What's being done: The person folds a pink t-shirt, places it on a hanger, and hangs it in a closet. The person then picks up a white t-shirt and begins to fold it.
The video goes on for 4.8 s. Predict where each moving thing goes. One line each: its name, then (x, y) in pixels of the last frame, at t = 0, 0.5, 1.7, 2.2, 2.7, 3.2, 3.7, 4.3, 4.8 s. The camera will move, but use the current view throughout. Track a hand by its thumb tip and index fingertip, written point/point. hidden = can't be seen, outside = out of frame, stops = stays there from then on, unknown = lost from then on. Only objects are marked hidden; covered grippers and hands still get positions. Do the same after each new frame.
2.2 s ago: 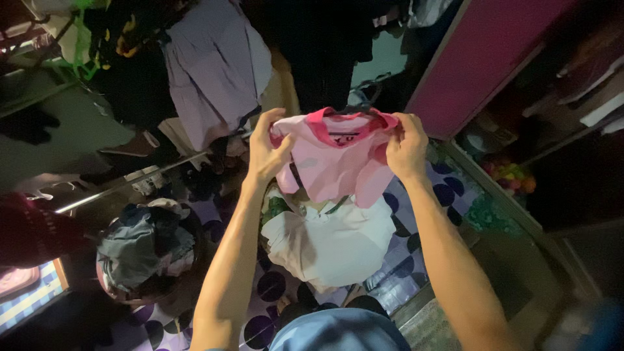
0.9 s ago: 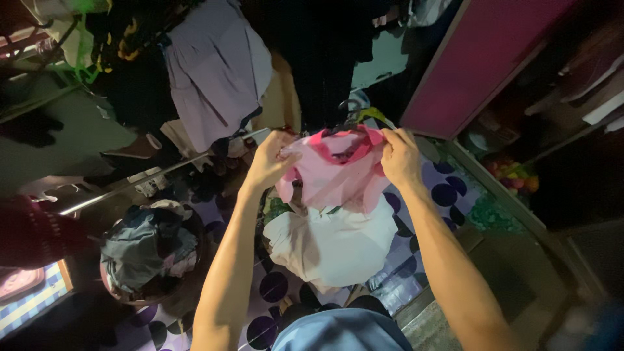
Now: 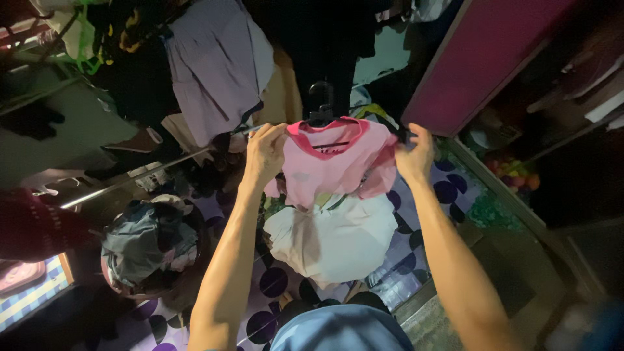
pink t-shirt: (333, 168) (332, 180) (355, 177) (356, 157) (365, 165) (365, 165) (356, 172) stops
black clothes hanger: (323, 117) (329, 148) (335, 179) (351, 156) (355, 165) (347, 172) (349, 175) (350, 176) (344, 172)
left hand: (283, 135)/(286, 128) (302, 167)/(304, 150) (330, 187)/(328, 176) (348, 183)/(343, 170) (353, 184)/(350, 176) (347, 190)/(345, 184) (348, 194)/(344, 189) (348, 195)/(345, 186) (342, 193)/(340, 189)
right hand: (399, 142)/(411, 126) (377, 148)/(382, 139) (398, 128)/(413, 110) (349, 188)/(333, 200) (385, 128)/(385, 117) (368, 170)/(356, 172) (348, 175)/(348, 164) (381, 122)/(370, 120) (361, 163)/(359, 165)

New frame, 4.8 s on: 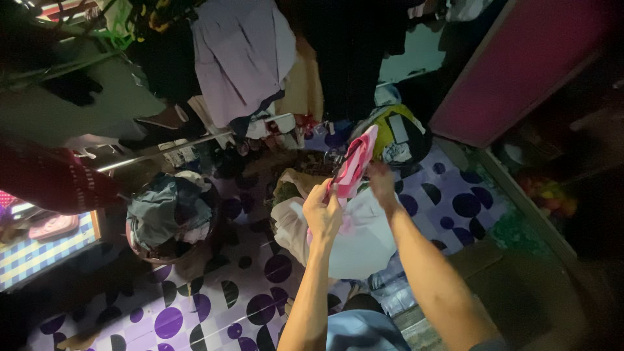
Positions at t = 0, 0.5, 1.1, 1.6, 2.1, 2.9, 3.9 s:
pink t-shirt: (355, 166) (357, 162) (352, 166) (341, 165) (351, 160) (339, 166) (332, 167)
black clothes hanger: (339, 164) (340, 165) (337, 168) (325, 165) (335, 157) (325, 155) (311, 153)
left hand: (335, 184)/(334, 180) (336, 183)/(335, 177) (335, 183)/(333, 177) (326, 180)/(325, 174) (335, 179)/(333, 173) (325, 177)/(322, 171) (308, 174)/(308, 170)
right hand: (368, 160)/(367, 162) (354, 168)/(357, 151) (376, 150)/(372, 135) (355, 178)/(354, 175) (343, 186)/(339, 179) (330, 184)/(332, 174) (342, 186)/(342, 182)

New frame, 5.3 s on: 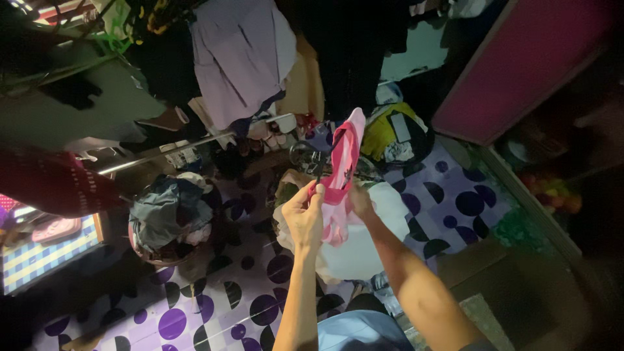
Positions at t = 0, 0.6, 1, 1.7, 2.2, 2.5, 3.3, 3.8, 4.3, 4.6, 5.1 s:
pink t-shirt: (343, 171) (347, 172) (339, 179) (348, 167) (344, 170) (342, 170) (348, 163) (344, 164) (342, 164) (338, 165) (339, 148)
black clothes hanger: (323, 164) (327, 168) (322, 167) (331, 162) (326, 166) (320, 165) (328, 160) (321, 160) (321, 161) (320, 161) (312, 156)
right hand: (346, 186)/(345, 174) (380, 117)/(361, 124) (351, 182)/(354, 173) (344, 175)/(331, 167) (373, 136)/(364, 136) (363, 150)/(363, 138) (353, 142)/(356, 132) (372, 147)/(369, 147) (334, 186)/(338, 178) (364, 155)/(369, 147) (328, 174)/(320, 153)

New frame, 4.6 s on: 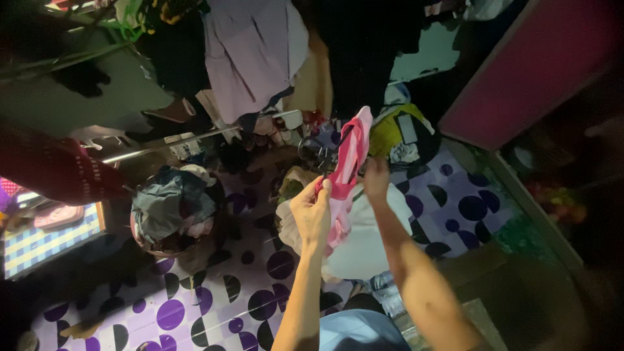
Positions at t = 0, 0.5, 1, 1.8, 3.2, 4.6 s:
pink t-shirt: (348, 166) (350, 149) (344, 162) (341, 152) (339, 162) (360, 156)
black clothes hanger: (330, 161) (321, 156) (329, 159) (324, 157) (319, 158) (343, 158)
right hand: (372, 156)/(377, 148) (338, 175)/(330, 153) (360, 127)/(365, 113) (391, 142)/(389, 125) (331, 220)/(335, 206) (402, 121)/(395, 103)

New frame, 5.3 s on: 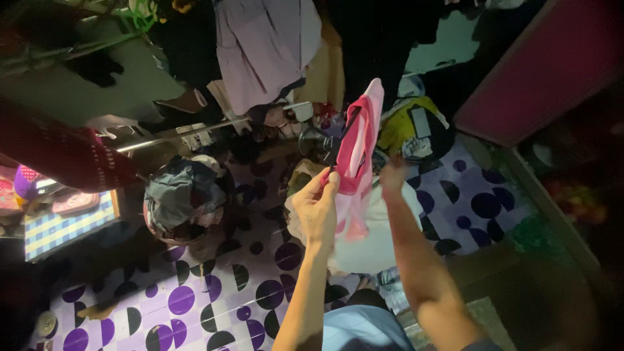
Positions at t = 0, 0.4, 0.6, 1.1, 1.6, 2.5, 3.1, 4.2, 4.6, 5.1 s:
pink t-shirt: (359, 156) (368, 148) (363, 143) (358, 153) (351, 162) (358, 153) (339, 172) (331, 189) (341, 188) (339, 189)
black clothes hanger: (337, 148) (350, 148) (341, 148) (338, 151) (330, 153) (341, 145) (335, 155) (344, 152) (362, 157) (360, 161)
left hand: (333, 177)/(331, 168) (347, 174)/(345, 165) (340, 175)/(337, 166) (337, 178)/(335, 169) (330, 179)/(330, 172) (340, 175)/(337, 165) (326, 173)/(327, 166) (317, 162)/(303, 145) (268, 182)/(264, 167) (302, 180)/(290, 180)
right hand: (395, 150)/(402, 143) (351, 172)/(354, 156) (323, 218)/(325, 206) (414, 121)/(411, 105) (355, 186)/(352, 189) (336, 197)/(339, 189) (353, 146)/(365, 119) (342, 146)/(364, 154) (366, 150)/(385, 164) (360, 154)/(378, 171)

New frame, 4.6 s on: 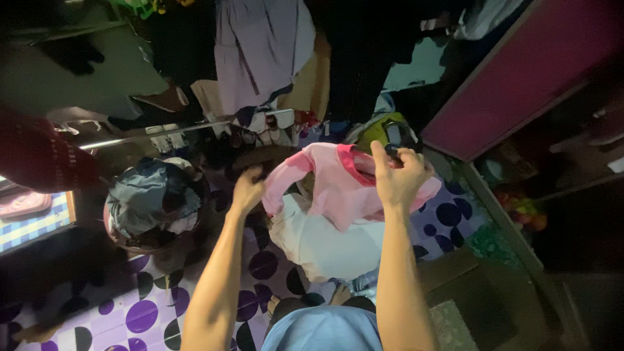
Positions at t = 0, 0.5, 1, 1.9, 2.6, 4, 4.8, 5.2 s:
pink t-shirt: (341, 185) (340, 186) (333, 194) (339, 195) (329, 203) (334, 192) (323, 180) (319, 188)
black clothes hanger: (369, 154) (364, 158) (343, 165) (352, 169) (340, 180) (369, 166) (349, 167) (337, 168)
left hand: (264, 180)/(259, 165) (301, 177)/(287, 178) (318, 158)/(313, 151) (316, 164)/(307, 150) (286, 168)/(280, 161) (258, 202)/(245, 194) (311, 199)/(304, 200) (291, 156)/(292, 147)
right hand: (374, 147)/(389, 162) (365, 152)/(380, 168) (343, 163)/(358, 172) (354, 165)/(369, 175) (340, 176)/(354, 190) (375, 160)/(381, 174) (358, 156)/(356, 170) (346, 159)/(344, 172)

